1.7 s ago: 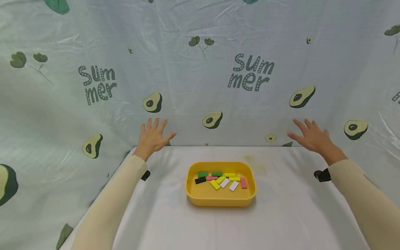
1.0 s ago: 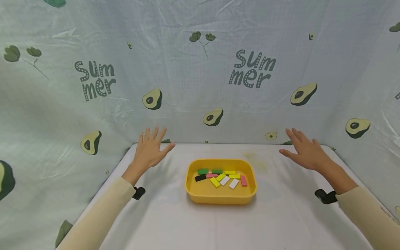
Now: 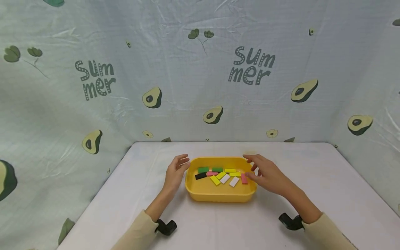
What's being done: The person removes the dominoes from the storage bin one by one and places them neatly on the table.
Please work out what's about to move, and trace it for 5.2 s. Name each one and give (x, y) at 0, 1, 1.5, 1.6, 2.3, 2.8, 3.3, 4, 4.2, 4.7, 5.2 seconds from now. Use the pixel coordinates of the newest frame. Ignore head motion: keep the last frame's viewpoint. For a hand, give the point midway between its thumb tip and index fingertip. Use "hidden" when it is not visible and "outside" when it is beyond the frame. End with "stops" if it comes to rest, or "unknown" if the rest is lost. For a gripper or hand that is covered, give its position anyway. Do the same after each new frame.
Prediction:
yellow domino: (215, 181) (215, 180) (214, 180) (214, 180) (213, 180) (216, 167) (232, 152) (266, 150) (267, 156) (266, 161) (265, 162)
right hand: (242, 166) (216, 183) (213, 184) (213, 183) (214, 182) (218, 170) (234, 157) (267, 155) (268, 161) (267, 166) (264, 163)

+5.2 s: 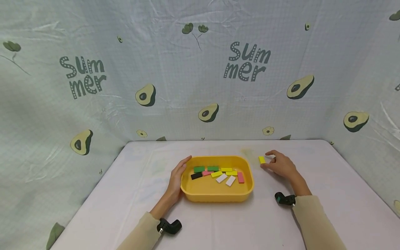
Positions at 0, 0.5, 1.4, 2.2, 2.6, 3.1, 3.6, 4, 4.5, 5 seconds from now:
right hand: (261, 161) (260, 162) (259, 162) (259, 155) (246, 148) (223, 160) (218, 173) (218, 178) stops

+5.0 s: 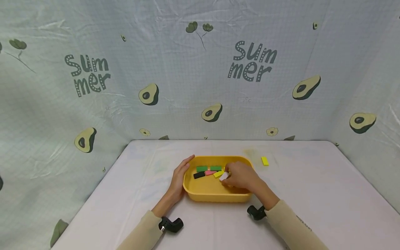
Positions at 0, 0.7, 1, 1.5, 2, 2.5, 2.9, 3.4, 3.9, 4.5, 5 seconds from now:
white domino: (224, 176) (226, 168) (236, 159) (255, 151) (273, 150) (276, 157) (274, 161) stops
right hand: (221, 179) (224, 170) (234, 161) (251, 153) (267, 152) (273, 158) (272, 161) (271, 162) (271, 162) (273, 158) (266, 147)

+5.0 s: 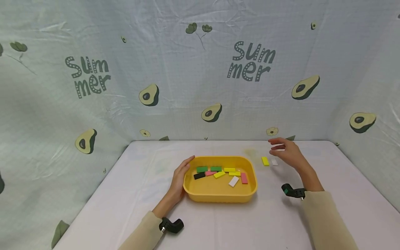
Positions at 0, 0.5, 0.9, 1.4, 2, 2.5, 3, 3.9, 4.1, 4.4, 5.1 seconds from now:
white domino: (234, 181) (234, 181) (234, 181) (232, 178) (225, 177) (223, 179) (221, 180) stops
right hand: (266, 146) (243, 147) (226, 166) (222, 179) (221, 178) (222, 180) (218, 182) (219, 184) stops

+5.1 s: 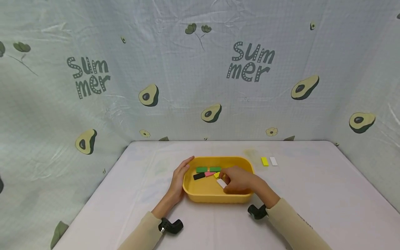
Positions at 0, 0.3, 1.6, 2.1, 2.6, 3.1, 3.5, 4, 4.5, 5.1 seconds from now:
white domino: (222, 183) (222, 182) (243, 155) (263, 148) (279, 148) (284, 153) (284, 157) (283, 160) stops
right hand: (219, 186) (219, 185) (241, 158) (260, 150) (275, 150) (281, 154) (282, 158) (281, 161) stops

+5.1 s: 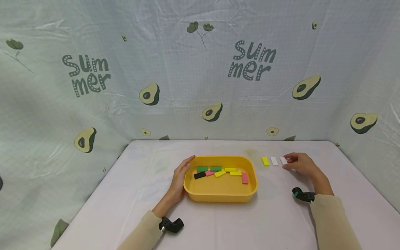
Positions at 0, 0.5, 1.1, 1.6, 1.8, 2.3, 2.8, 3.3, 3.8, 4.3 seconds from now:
yellow domino: (236, 174) (236, 174) (236, 174) (236, 174) (236, 174) (236, 174) (232, 173) (227, 171) (224, 175) (224, 176)
right hand: (282, 162) (282, 162) (280, 151) (260, 140) (248, 142) (227, 159) (228, 169) (224, 172) (222, 175) (221, 177)

